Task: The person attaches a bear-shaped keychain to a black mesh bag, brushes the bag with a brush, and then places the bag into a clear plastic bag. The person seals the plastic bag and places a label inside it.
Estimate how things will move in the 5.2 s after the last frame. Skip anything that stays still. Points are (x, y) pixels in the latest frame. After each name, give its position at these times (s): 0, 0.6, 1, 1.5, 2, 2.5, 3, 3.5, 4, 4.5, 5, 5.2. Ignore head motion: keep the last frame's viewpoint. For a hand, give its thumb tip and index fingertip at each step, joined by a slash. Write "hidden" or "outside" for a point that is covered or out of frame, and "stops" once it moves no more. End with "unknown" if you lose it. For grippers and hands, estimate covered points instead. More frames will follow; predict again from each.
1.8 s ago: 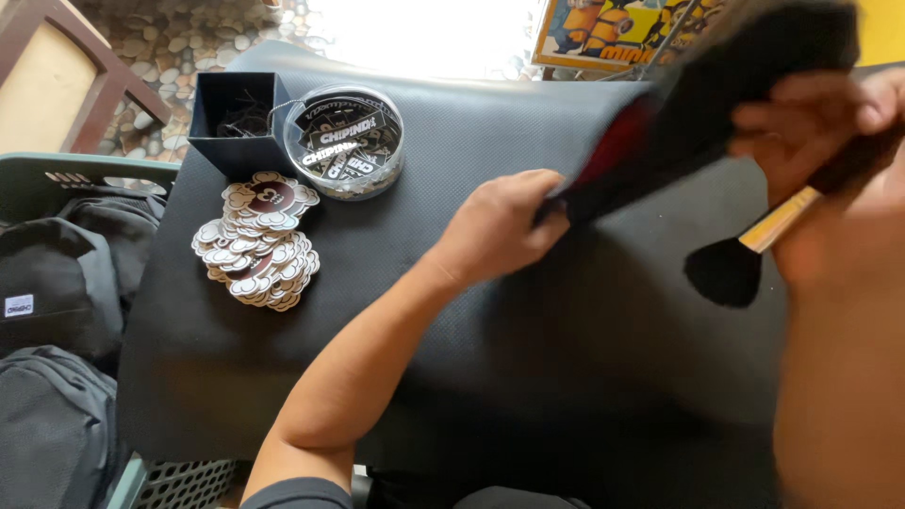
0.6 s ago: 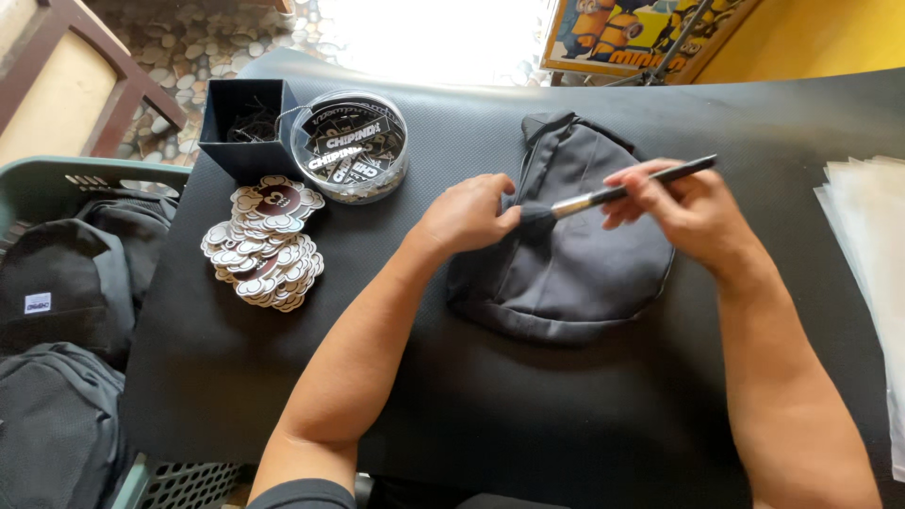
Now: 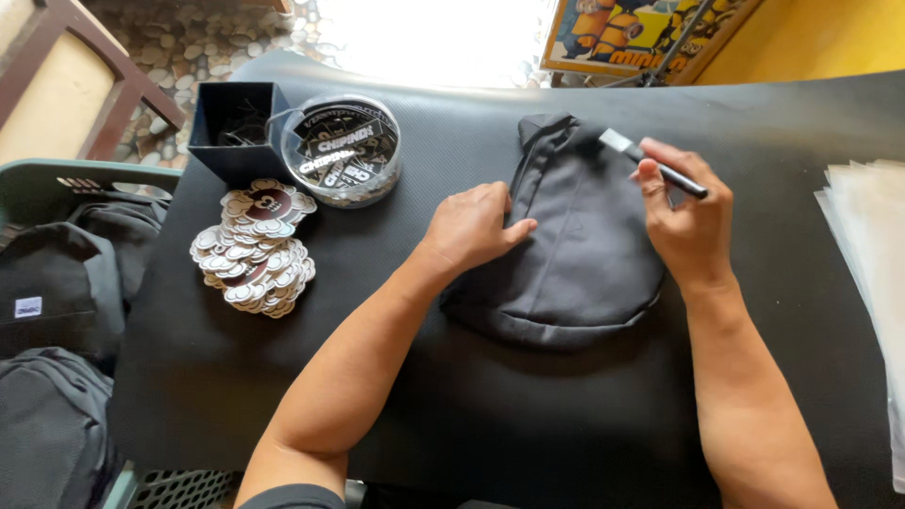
black mesh-pocket bag: (563, 238) (565, 237) (565, 236) (561, 239) (565, 236) (568, 235) (611, 107) (601, 258) (579, 274) stops
black makeup brush: (639, 156) (636, 236) (601, 273) (611, 214) (678, 178) (683, 158) (720, 142) (827, 140) (620, 209) (716, 218) (629, 273) (641, 197)
bear-shaped keychain tag: hidden hidden hidden hidden hidden hidden hidden (479, 301) (480, 323) (509, 304) stops
left hand: (532, 225)/(500, 214) (522, 221)/(502, 214) (522, 220)/(502, 215) (521, 220)/(504, 216) (534, 225)/(499, 218) (529, 206)/(510, 201) (568, 133)/(596, 125) (613, 334)/(610, 320) (511, 341)/(464, 293) (505, 304)/(525, 282) (466, 254)/(459, 232) (465, 267)/(456, 245)
right hand: (646, 161)/(644, 144) (648, 210)/(631, 232) (595, 259)/(583, 277) (612, 209)/(598, 216) (709, 161)/(697, 183) (668, 170)/(670, 159) (718, 150)/(714, 138) (839, 147)/(823, 130) (623, 201)/(616, 213) (744, 190)/(727, 201) (657, 270)/(641, 263) (641, 201)/(643, 199)

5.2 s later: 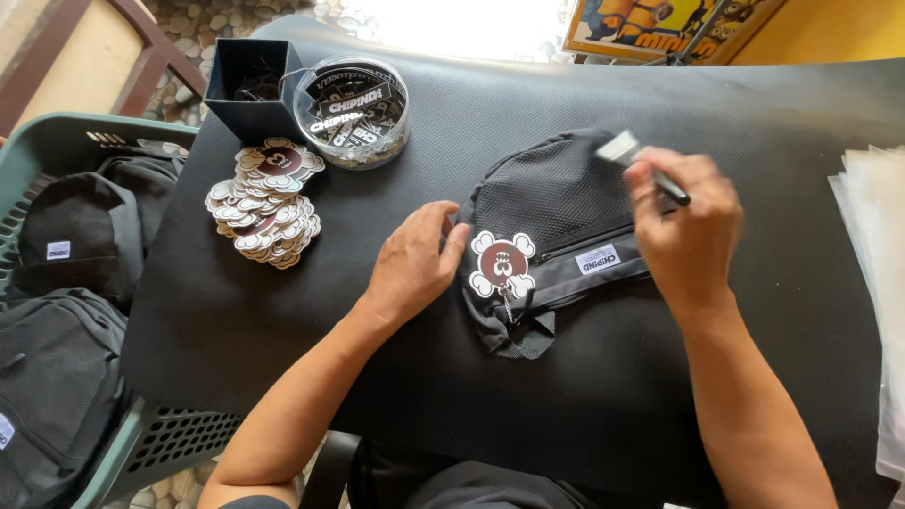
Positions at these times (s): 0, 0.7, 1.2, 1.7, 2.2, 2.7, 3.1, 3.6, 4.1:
black mesh-pocket bag: (568, 229) (568, 229) (571, 229) (594, 230) (612, 301) (650, 365) (650, 369) (664, 375) (664, 375)
black makeup brush: (639, 163) (438, 208) (383, 213) (385, 225) stops
clear plastic zip bag: hidden hidden hidden hidden hidden outside outside outside (671, 169)
bear-shaped keychain tag: (502, 263) (502, 263) (502, 263) (500, 235) (543, 207) (632, 242) (634, 245) (649, 249) (649, 249)
left hand: (465, 229)/(458, 208) (405, 186)/(395, 174) (446, 259)/(422, 240) (488, 240)/(470, 211) (544, 205)/(537, 183) (635, 233)/(645, 216) (640, 235)/(641, 216) (745, 280)/(749, 213) (600, 228)/(594, 220)
right hand: (639, 166)/(641, 164) (448, 242)/(423, 237) (645, 185)/(669, 157) (691, 230)/(709, 205) (649, 398)/(672, 329) outside outside outside (634, 234)/(633, 215)

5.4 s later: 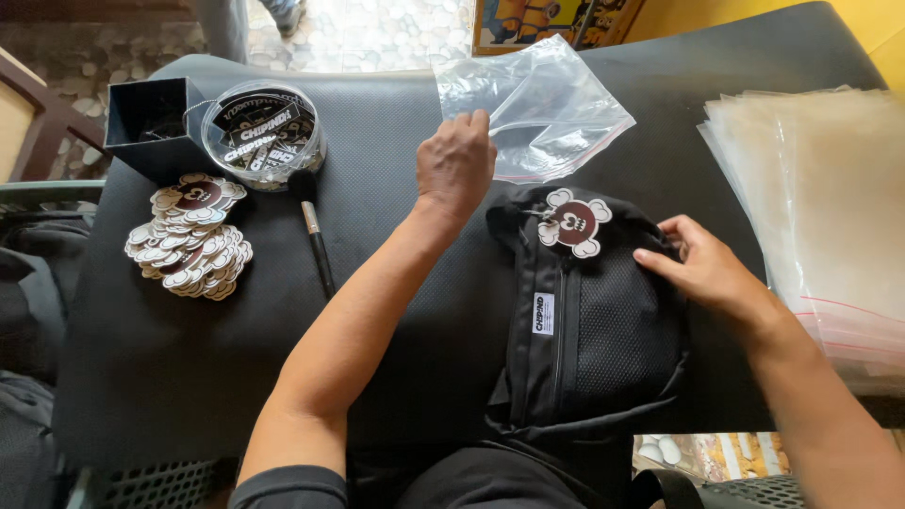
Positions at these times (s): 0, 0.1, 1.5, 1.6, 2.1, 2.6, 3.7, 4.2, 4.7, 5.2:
black mesh-pocket bag: (591, 314) (594, 316) (550, 243) (555, 232) (550, 217) (543, 192) (528, 211) (523, 205) (511, 204) (514, 204)
clear plastic zip bag: (534, 113) (538, 115) (529, 134) (530, 131) (527, 127) (523, 127) (513, 164) (505, 153) (498, 146) (498, 145)
bear-shaped keychain tag: (573, 222) (583, 228) (552, 175) (547, 163) (528, 148) (506, 119) (482, 144) (478, 136) (469, 130) (471, 129)
left hand: (478, 139)/(478, 140) (482, 137)/(486, 142) (490, 214)/(522, 201) (498, 215)/(524, 203) (500, 217)/(520, 207) (507, 223)/(514, 213) (476, 273)/(474, 265) (470, 272)/(458, 268) (463, 266)/(463, 257) (500, 332)/(491, 250)
right hand: (640, 255)/(650, 241) (653, 267)/(658, 250) (635, 239)/(645, 222) (655, 226)/(661, 219) (642, 258)/(641, 214) (604, 279)/(649, 201) (592, 300)/(610, 262) (594, 288)/(589, 258) (597, 282)/(602, 239) (615, 220)/(612, 212)

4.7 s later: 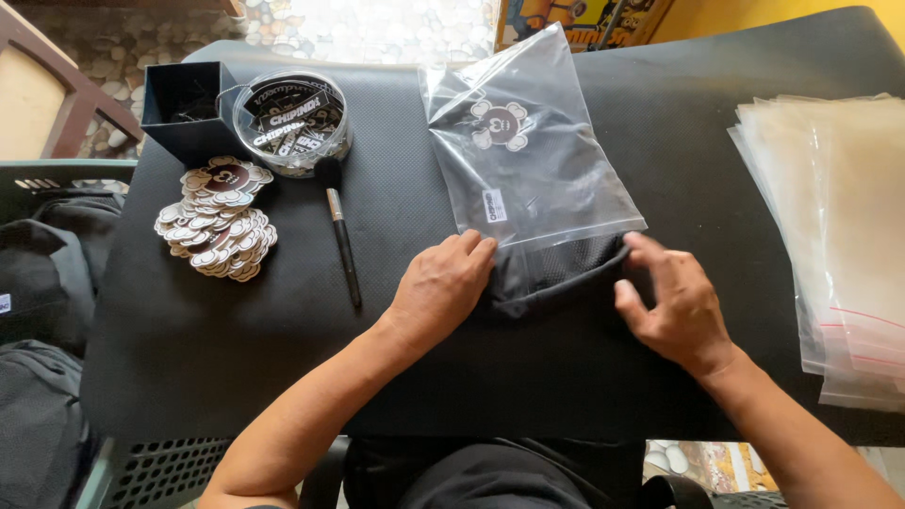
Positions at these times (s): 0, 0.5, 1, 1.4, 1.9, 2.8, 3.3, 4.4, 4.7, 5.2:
black mesh-pocket bag: (537, 201) (539, 201) (539, 188) (543, 178) (548, 184) (543, 185) (541, 175) (543, 166) stops
clear plastic zip bag: (526, 141) (525, 141) (528, 143) (538, 154) (545, 166) (542, 167) (538, 164) (538, 169) stops
bear-shaped keychain tag: (499, 124) (502, 124) (502, 114) (509, 111) (513, 118) (517, 120) (514, 115) (514, 98) stops
left hand: (486, 261)/(486, 252) (519, 328)/(515, 246) (535, 294)/(537, 260) (526, 263)/(542, 247) (534, 296)/(513, 235) (477, 250)/(470, 256) (485, 241)/(481, 261) (484, 260)/(460, 244) (466, 249)/(466, 248) (468, 268)/(470, 249)
right hand: (620, 283)/(628, 240) (640, 222)/(636, 214) (641, 223)/(634, 215) (621, 238)/(617, 241) (637, 251)/(636, 259) (545, 283)/(554, 254) (547, 260)/(553, 231) (513, 256)/(504, 238) (514, 246)/(515, 245) (503, 285)/(520, 228)

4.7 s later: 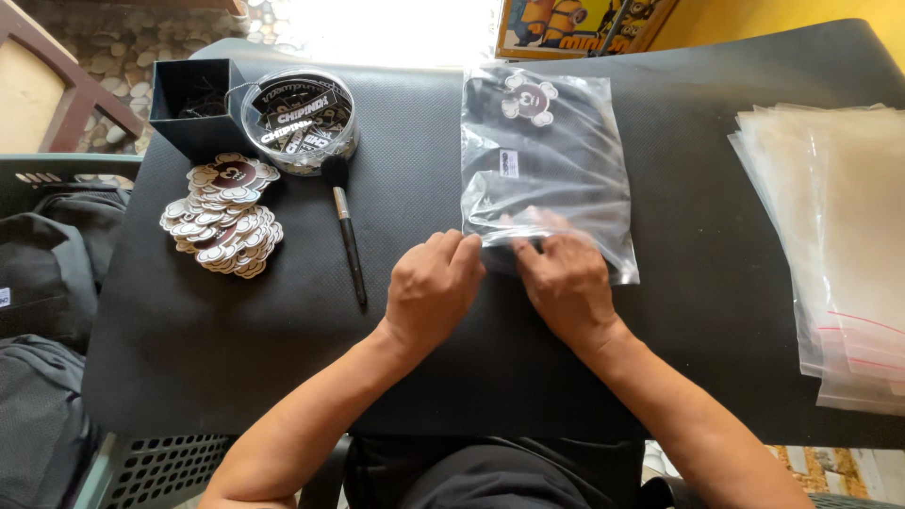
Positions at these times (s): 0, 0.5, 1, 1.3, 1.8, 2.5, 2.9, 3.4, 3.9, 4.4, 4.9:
black mesh-pocket bag: (546, 164) (541, 164) (537, 158) (538, 172) (538, 162) (539, 163) (545, 139) (544, 143) (527, 153) (543, 155) (541, 155)
clear plastic zip bag: (546, 173) (541, 175) (537, 172) (538, 184) (538, 175) (541, 175) (545, 152) (544, 156) (528, 158) (546, 166) (545, 167)
black rectangular logo label: (303, 112) (303, 112) (303, 112) (303, 112) (303, 112) (303, 112) (297, 108) (304, 103) (523, 250) (534, 223) (545, 200)
bear-shaped keychain tag: (527, 99) (520, 100) (520, 97) (523, 106) (514, 99) (514, 100) (512, 94) (511, 96) (504, 87) (522, 92) (523, 89)
left hand: (473, 248)/(472, 247) (473, 267)/(475, 249) (473, 256)/(484, 251) (481, 264)/(484, 260) (515, 257)/(512, 259) (525, 274)/(525, 268) (521, 273)/(545, 254) (518, 273)/(550, 253) (507, 221)/(500, 213) (522, 221)/(519, 213) (526, 237)/(512, 247)
right hand: (519, 246)/(520, 245) (507, 285)/(525, 228) (619, 264)/(599, 243) (589, 281)/(589, 239) (580, 277)/(577, 229) (519, 183)/(508, 174) (324, 115)/(308, 91) (328, 115)/(321, 84) (544, 297)/(541, 261) (533, 259)/(537, 244) (523, 254)/(552, 236)

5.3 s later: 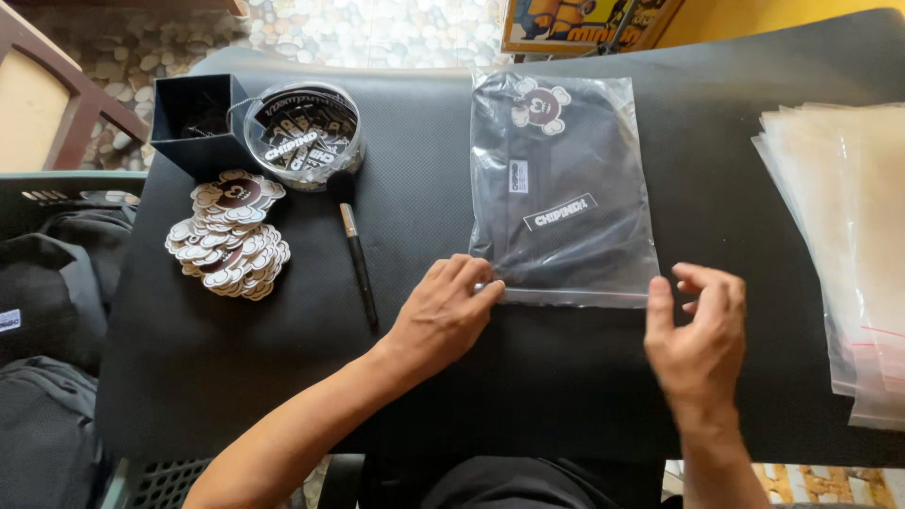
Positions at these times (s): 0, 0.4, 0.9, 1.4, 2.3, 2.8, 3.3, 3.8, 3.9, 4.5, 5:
left hand: (489, 291)/(494, 290) (476, 277)/(462, 255) (480, 287)/(474, 252) (476, 286)/(469, 246) (525, 295)/(526, 266) (625, 298)/(619, 299) (623, 291)/(614, 296) stops
right hand: (658, 285)/(671, 275) (663, 278)/(668, 254) (658, 290)/(664, 251) (662, 289)/(666, 259) (661, 287)/(668, 270) (663, 286)/(663, 282) stops

